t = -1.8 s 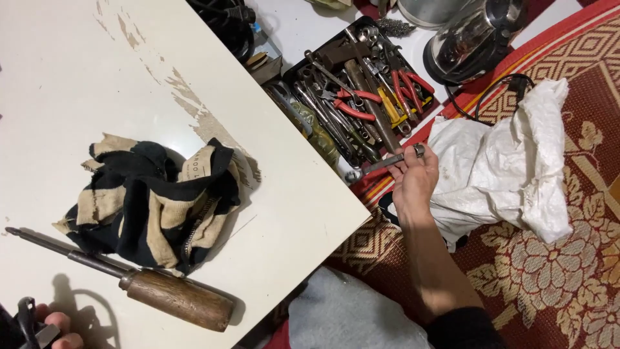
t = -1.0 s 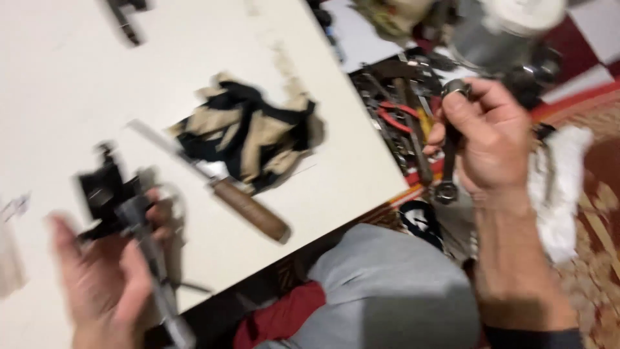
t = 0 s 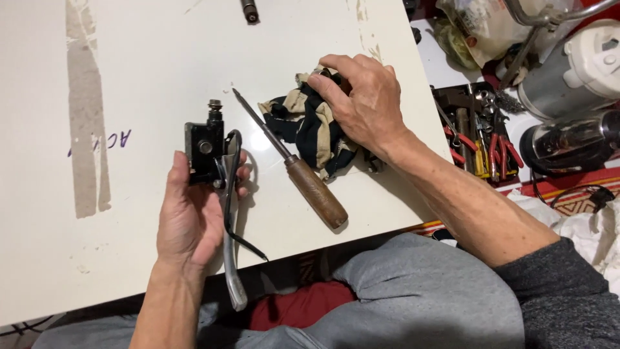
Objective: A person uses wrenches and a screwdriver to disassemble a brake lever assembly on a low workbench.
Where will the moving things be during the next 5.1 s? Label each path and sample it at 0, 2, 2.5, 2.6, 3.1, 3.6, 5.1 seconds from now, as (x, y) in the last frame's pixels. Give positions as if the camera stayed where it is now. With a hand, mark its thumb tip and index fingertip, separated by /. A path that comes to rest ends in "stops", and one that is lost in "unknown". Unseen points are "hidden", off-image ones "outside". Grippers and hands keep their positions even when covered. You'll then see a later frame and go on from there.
black brake master cylinder with silver lever: (217, 163) hidden hidden hidden (189, 186) (213, 163) (154, 194)
dark double-ended swivel socket wrench: (360, 141) (324, 143) stops
silver offset ring wrench: hidden (447, 166) (448, 172) (449, 173) (482, 203) (429, 174) (245, 150)
right hand: (312, 81)/(317, 68) (444, 175)/(445, 175) (459, 180)/(458, 175) (465, 181)/(463, 176) (491, 205)/(488, 196) (464, 191)/(439, 188) (253, 158)/(257, 145)

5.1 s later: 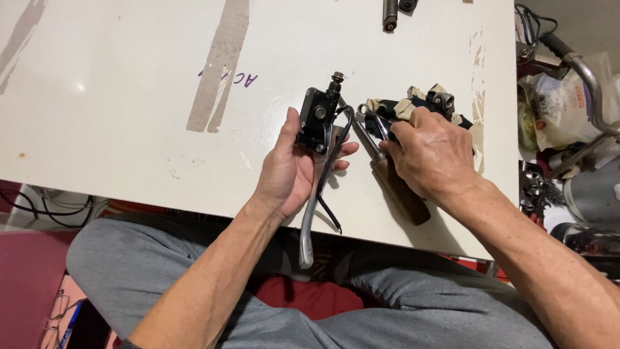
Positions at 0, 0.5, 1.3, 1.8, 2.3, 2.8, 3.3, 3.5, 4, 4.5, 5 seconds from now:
black brake master cylinder with silver lever: (325, 134) (324, 130) (319, 133) (324, 132) (298, 133) (286, 134) (283, 126) (287, 127) (279, 122) (278, 113) (281, 110)
silver offset ring wrench: (385, 133) (400, 121) (384, 214) (382, 230) (434, 139) (414, 129) (397, 147) (385, 156) (368, 178) (360, 201) (358, 199)
left hand: (286, 105)/(330, 126) (276, 113)/(337, 127) (276, 123)/(346, 124) (287, 125)/(344, 113) (257, 116)/(313, 120) (244, 117)/(302, 120) (242, 113)/(298, 107) (244, 116)/(301, 111) (234, 113)/(295, 108) (233, 115)/(274, 104) (239, 110)/(261, 78)
right hand: (390, 142)/(398, 133) (395, 121)/(409, 128) (368, 179)/(346, 148) (359, 180)/(346, 152) (457, 120)/(442, 116) (458, 139)/(429, 127) (428, 158)/(409, 144) (407, 179)/(393, 158) (372, 188)/(351, 162) (365, 202)/(334, 179) (361, 215)/(341, 175)

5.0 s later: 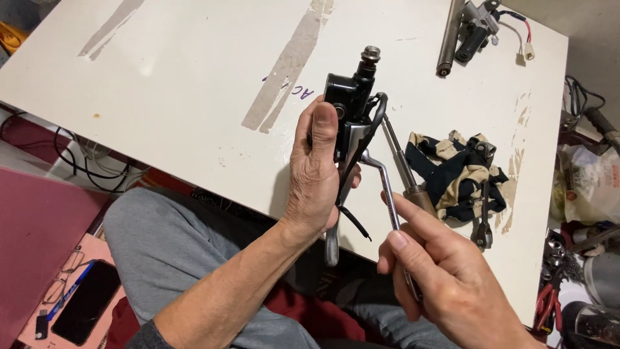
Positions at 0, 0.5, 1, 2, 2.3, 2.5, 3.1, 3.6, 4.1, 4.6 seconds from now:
black brake master cylinder with silver lever: (349, 126) (350, 125) (349, 131) (380, 125) (374, 121) (377, 125) (385, 107) (387, 121) (407, 142) (417, 147)
dark double-ended swivel socket wrench: (484, 196) (484, 196) (484, 196) (488, 194) (503, 194) (518, 193) (511, 202) (480, 205) (477, 207) (444, 231)
silver offset ring wrench: (396, 225) (393, 215) (394, 210) (404, 208) (403, 209) (392, 202) (402, 197) (398, 209) (406, 230) (413, 236)
left hand: (322, 117)/(331, 93) (319, 114)/(360, 126) (361, 167)/(389, 154) (392, 166)/(399, 138) (394, 174)/(395, 146) (391, 171)/(390, 146) (403, 159)/(409, 127) (405, 176)/(406, 145) (416, 205)/(423, 173) (420, 204)/(430, 168)
right hand: (399, 240)/(382, 198) (394, 223)/(380, 188) (403, 216)/(381, 198) (489, 183)/(489, 175) (500, 174)/(498, 165) (519, 164)/(514, 150) (514, 166)/(521, 144) (487, 176)/(471, 145) (474, 177)/(463, 146) (449, 190)/(445, 169)

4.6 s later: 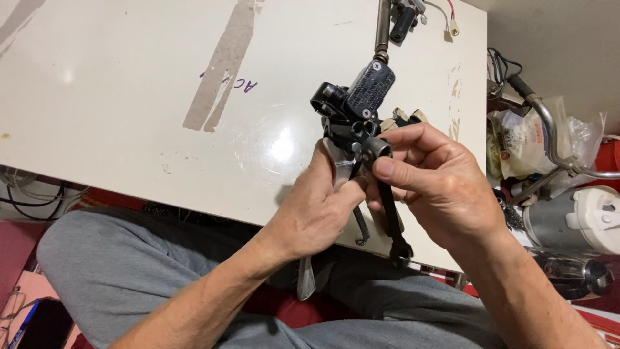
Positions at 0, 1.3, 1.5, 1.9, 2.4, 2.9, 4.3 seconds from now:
black brake master cylinder with silver lever: (351, 126) (358, 140) (339, 134) (346, 134) (312, 118) (327, 119) (365, 142)
dark double-ended swivel socket wrench: (388, 206) (404, 204) (419, 179) (427, 159) (420, 173) (406, 200) (395, 201)
silver offset ring wrench: (358, 215) (357, 229) (363, 221) (374, 223) (362, 210) (367, 217) (361, 249)
left hand: (360, 183)/(366, 146) (350, 210)/(368, 158) (364, 202)/(364, 164) (371, 217)/(371, 169) (345, 191)/(346, 147) (355, 192)/(358, 153) (356, 209)/(381, 163)
right hand: (384, 165)/(380, 145) (380, 174)/(378, 188) (440, 127)/(426, 135) (475, 116)/(455, 118) (455, 161)/(455, 149) (386, 191)/(393, 223) (380, 175)/(382, 202)

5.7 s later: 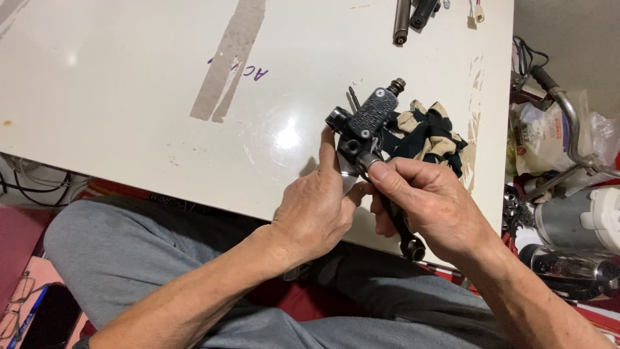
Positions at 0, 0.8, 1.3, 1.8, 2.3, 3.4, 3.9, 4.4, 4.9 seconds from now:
black brake master cylinder with silver lever: (360, 138) (370, 140) (396, 134) (408, 140) (417, 136) (399, 140) (398, 134) (344, 114) (341, 112)
dark double-ended swivel socket wrench: (392, 208) (410, 195) (418, 182) (439, 176) (440, 176) (432, 174) (429, 172) (439, 165) (404, 215)
silver offset ring wrench: (334, 194) (355, 189) (369, 187) (350, 166) (355, 163) (336, 220) (350, 199) (322, 196) (318, 194)
left hand: (360, 186)/(329, 118) (361, 191)/(347, 133) (386, 191)/(367, 138) (354, 172)/(374, 161) (359, 170)/(366, 144) (375, 164)/(377, 157) (391, 177)/(385, 161) (330, 144)/(357, 144) (331, 147)/(356, 150)
right hand: (379, 168)/(369, 200) (375, 167)/(382, 161) (399, 149)/(395, 148) (435, 147)/(424, 163) (446, 141)/(424, 152) (420, 147)/(416, 147) (404, 153)/(404, 139) (422, 152)/(446, 105) (400, 176)/(375, 144)

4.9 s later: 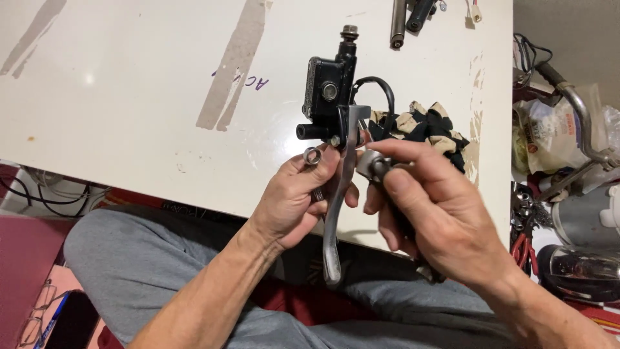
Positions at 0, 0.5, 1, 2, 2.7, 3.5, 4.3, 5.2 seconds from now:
black brake master cylinder with silver lever: (337, 116) (350, 124) (348, 123) (343, 122) (337, 118) (344, 120) (351, 122) (345, 124)
dark double-ended swivel socket wrench: (402, 215) (396, 209) (378, 200) (379, 208) (404, 192) (395, 202) (370, 202) (360, 197)
silver offset ring wrench: (319, 197) (328, 203) (327, 206) (325, 207) (325, 205) (323, 206) (338, 167) (341, 173)
left hand: (328, 151)/(354, 153) (342, 162)/(365, 167) (351, 162)/(361, 173) (343, 159)/(354, 174) (340, 153)/(367, 156) (352, 158)/(368, 171) (370, 156)/(367, 132) (370, 155)/(371, 172)
right hand: (395, 177)/(371, 146) (392, 159)/(369, 153) (381, 179)/(366, 143) (383, 183)/(380, 138) (406, 163)/(392, 136) (389, 179)/(383, 142) (361, 194)/(368, 132) (372, 184)/(378, 125)

